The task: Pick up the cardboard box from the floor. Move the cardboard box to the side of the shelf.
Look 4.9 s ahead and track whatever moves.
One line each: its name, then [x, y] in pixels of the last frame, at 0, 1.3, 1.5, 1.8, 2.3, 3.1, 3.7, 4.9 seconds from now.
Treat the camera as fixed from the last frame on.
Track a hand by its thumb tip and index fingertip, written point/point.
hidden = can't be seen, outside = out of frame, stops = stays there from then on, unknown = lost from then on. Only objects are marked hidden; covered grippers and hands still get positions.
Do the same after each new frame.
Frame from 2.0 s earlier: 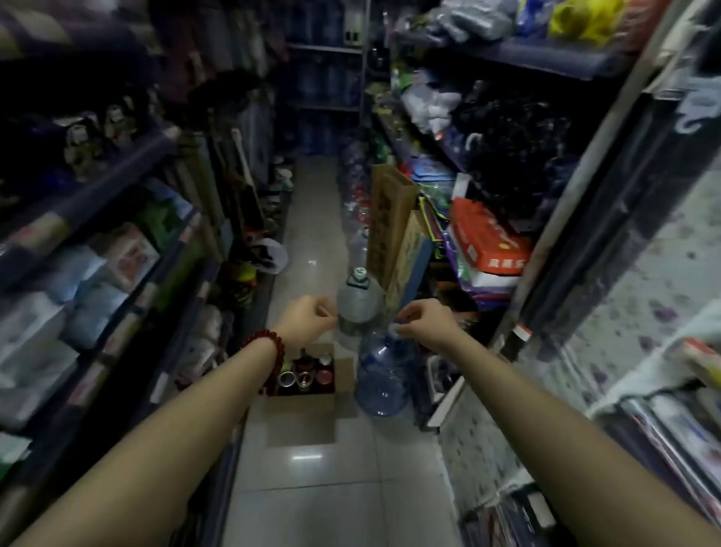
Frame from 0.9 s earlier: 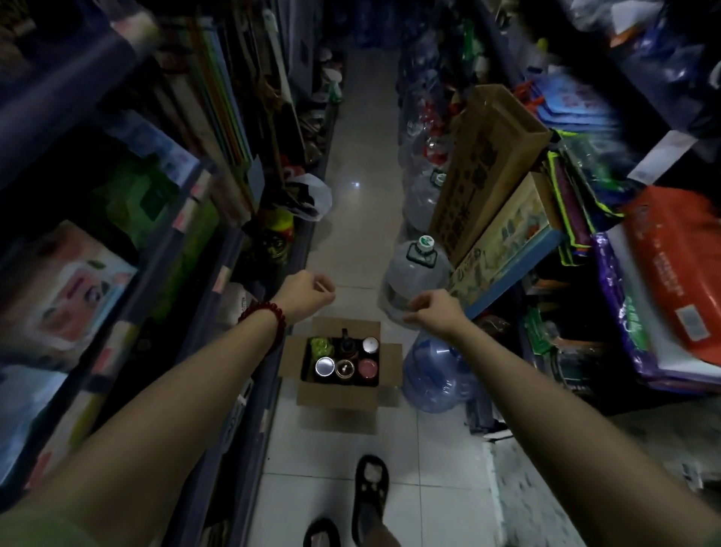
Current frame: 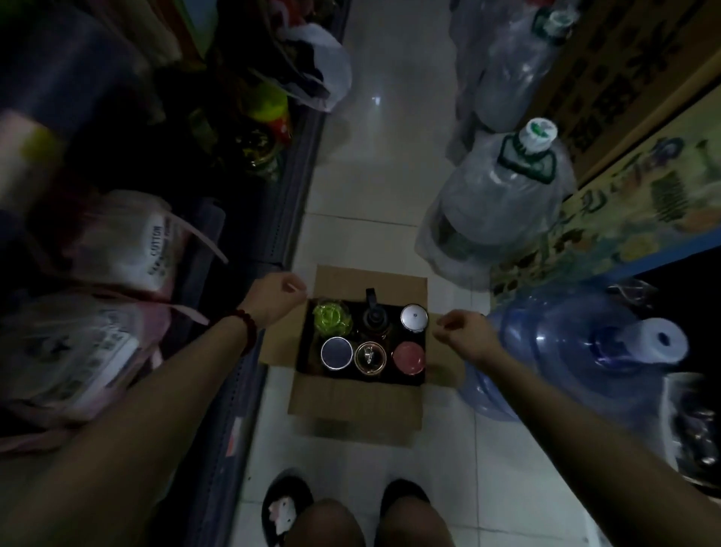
open cardboard box: [362, 350] [364, 348] [364, 347] [365, 350] [373, 357] [500, 301] outside hidden
green sport bottle: [331, 319] [332, 320] [331, 318] [335, 319] [341, 314] [484, 115] hidden hidden
clear glass bottle with silver lid: [413, 319] [413, 320] [414, 318] [415, 321] [437, 323] outside hidden hidden
dark navy thermos: [337, 353] [337, 353] [337, 352] [339, 353] [344, 360] [505, 270] hidden hidden
red bottle with black band: [409, 358] [409, 358] [409, 357] [410, 358] [427, 367] outside hidden hidden
left hand: [304, 296]/[305, 294] [304, 309]/[296, 308] [303, 308]/[299, 312] [299, 305]/[298, 314] [295, 292]/[295, 304] [335, 29]/[318, 89] outside unknown
right hand: [433, 333]/[437, 330] [434, 319]/[453, 310] [436, 321]/[447, 316] [435, 324]/[442, 318] [459, 325]/[467, 328] outside unknown

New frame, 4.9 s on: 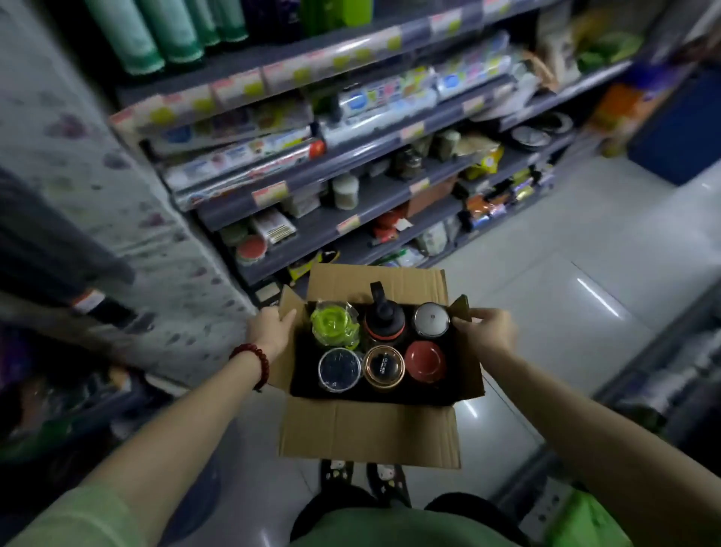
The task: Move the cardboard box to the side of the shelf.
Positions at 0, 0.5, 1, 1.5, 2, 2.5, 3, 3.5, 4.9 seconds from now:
open cardboard box: [377, 363] [470, 331] [549, 265] [593, 206] [641, 185] [611, 166] [587, 159] [571, 193] [462, 360]
green sport bottle: [335, 325] [455, 283] [535, 226] [586, 171] [620, 156] [579, 148] [546, 158] [533, 213] [458, 407]
clear glass bottle with silver lid: [430, 320] [544, 328] [618, 265] [659, 208] [700, 171] [647, 143] [585, 130] [539, 160] [416, 347]
dark navy thermos: [339, 370] [438, 318] [519, 253] [565, 194] [614, 180] [590, 168] [582, 163] [581, 203] [481, 377]
red bottle with black band: [425, 361] [515, 360] [588, 292] [626, 230] [677, 200] [638, 173] [597, 154] [563, 176] [441, 336]
left hand: [291, 309]/[284, 328] [431, 248]/[418, 256] [511, 197]/[496, 205] [570, 146]/[554, 153] [592, 139]/[577, 148] [552, 135]/[541, 148] [523, 168]/[520, 184] [525, 234]/[532, 245] [475, 435]/[480, 438]
right hand: [454, 319]/[458, 313] [568, 337]/[581, 343] [641, 271]/[652, 279] [684, 215]/[691, 224] [717, 173]/outside [665, 140]/[663, 142] [596, 121]/[593, 123] [540, 148]/[536, 148] [406, 332]/[394, 329]

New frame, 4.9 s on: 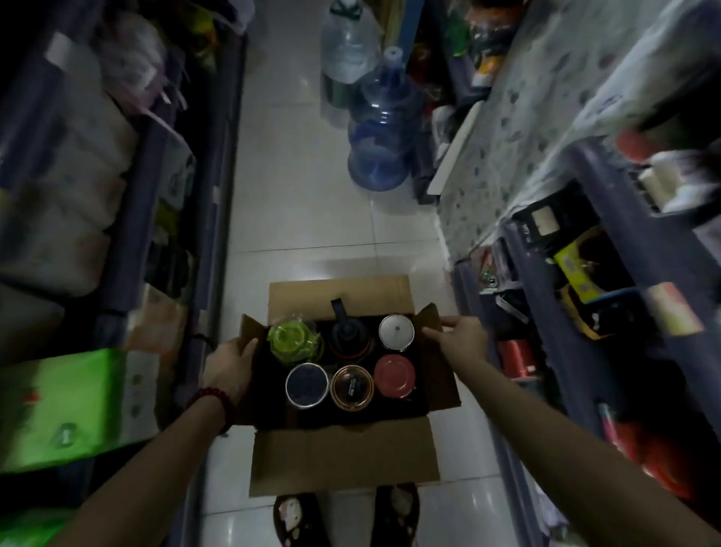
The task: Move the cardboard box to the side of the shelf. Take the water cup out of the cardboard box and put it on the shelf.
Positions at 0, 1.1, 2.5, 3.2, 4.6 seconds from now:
open cardboard box: [345, 381] [331, 358] [335, 355] [335, 355] hidden
green sport bottle: [294, 341] [304, 332] [305, 326] [305, 318] hidden
clear glass bottle with silver lid: [395, 333] [370, 321] [368, 317] [373, 309] hidden
dark navy thermos: [306, 386] [313, 360] [314, 359] [314, 359] hidden
red bottle with black band: [394, 377] [369, 351] [370, 350] [370, 350] hidden
left hand: [253, 340]/[248, 351] [270, 328]/[264, 329] [318, 332]/[306, 306] [321, 315]/[299, 281] unknown
right hand: [423, 329]/[435, 322] [386, 317]/[387, 320] [355, 325]/[367, 301] [364, 304]/[391, 276] unknown

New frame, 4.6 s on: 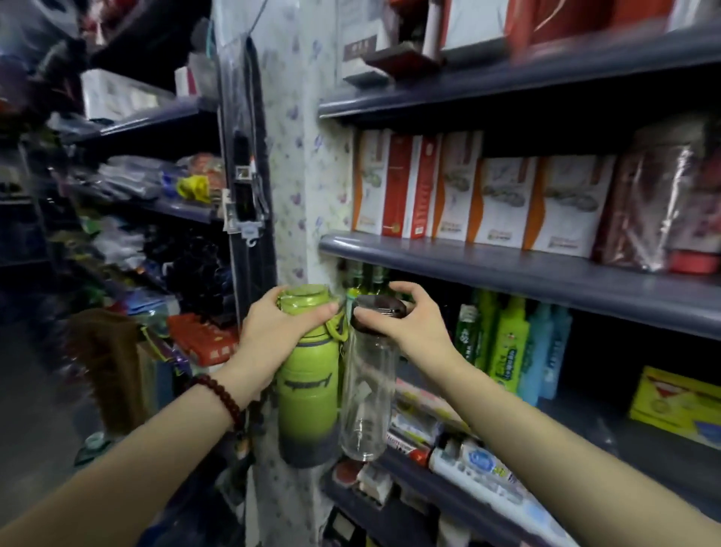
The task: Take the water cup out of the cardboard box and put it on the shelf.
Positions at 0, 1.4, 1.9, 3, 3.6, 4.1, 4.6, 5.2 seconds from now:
green sport bottle: [308, 374] [496, 159] [486, 167] [444, 175] [403, 178] [390, 177] stops
clear glass bottle with silver lid: [370, 379] [542, 190] [535, 196] [492, 194] [443, 191] [427, 190] [425, 191] [428, 180]
left hand: [337, 307]/[313, 290] [526, 107]/[502, 95] [502, 190]/[484, 137] [460, 195]/[437, 158] [415, 189]/[399, 175] [395, 190]/[391, 176] [401, 204]/[382, 186] [361, 236]/[360, 226]
right hand: [355, 314]/[385, 285] [538, 105]/[577, 102] [523, 158]/[553, 151] [475, 189]/[521, 154] [426, 189]/[465, 162] [412, 186]/[449, 163] [404, 193]/[445, 175] [415, 235]/[412, 220]

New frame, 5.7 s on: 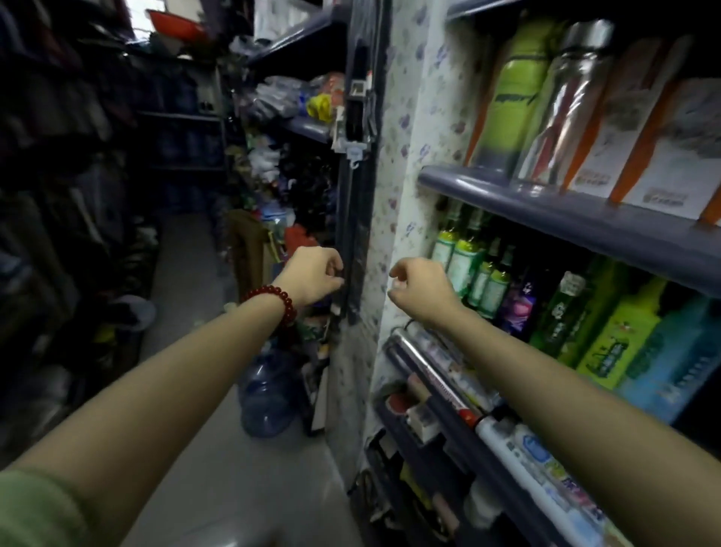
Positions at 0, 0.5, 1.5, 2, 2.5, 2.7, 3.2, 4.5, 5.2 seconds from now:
dark navy thermos: hidden outside outside outside outside outside [219, 527] [452, 269] [683, 66]
red bottle with black band: hidden outside outside outside outside outside [279, 511] [518, 291] outside
left hand: [343, 279]/[338, 270] [212, 472]/[208, 462] outside outside outside outside [247, 511]/[222, 478] [488, 233]/[484, 204] outside
right hand: [391, 289]/[391, 277] [276, 456]/[284, 448] outside outside outside outside [271, 509]/[293, 462] [524, 243]/[557, 215] outside

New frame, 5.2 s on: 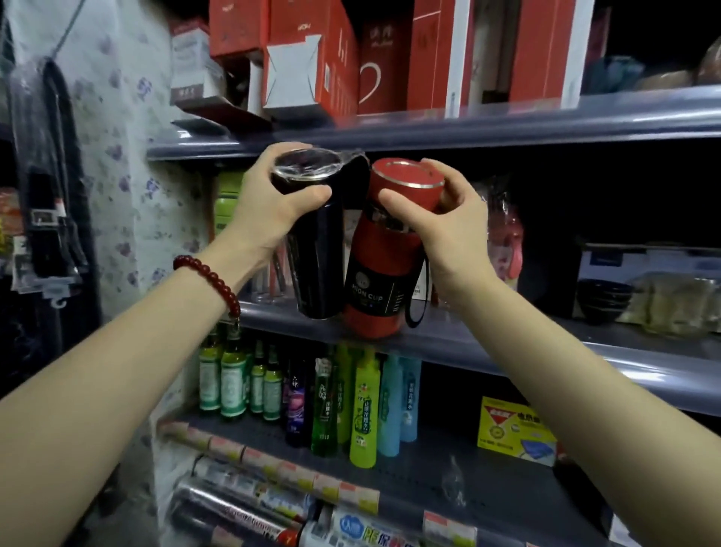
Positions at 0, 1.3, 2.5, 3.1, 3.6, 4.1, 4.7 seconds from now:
dark navy thermos: [314, 235] [333, 237] [328, 240] [324, 239] [332, 245] hidden hidden
red bottle with black band: [389, 248] [380, 246] [370, 248] [368, 247] [382, 252] hidden hidden
left hand: [333, 198]/[314, 159] [355, 260]/[345, 213] [335, 280]/[337, 251] [317, 286]/[312, 264] [247, 377]/[251, 358] outside outside
right hand: [382, 199]/[416, 166] [366, 241]/[405, 203] [356, 279]/[383, 242] [363, 275]/[398, 238] [322, 371]/[321, 347] outside outside

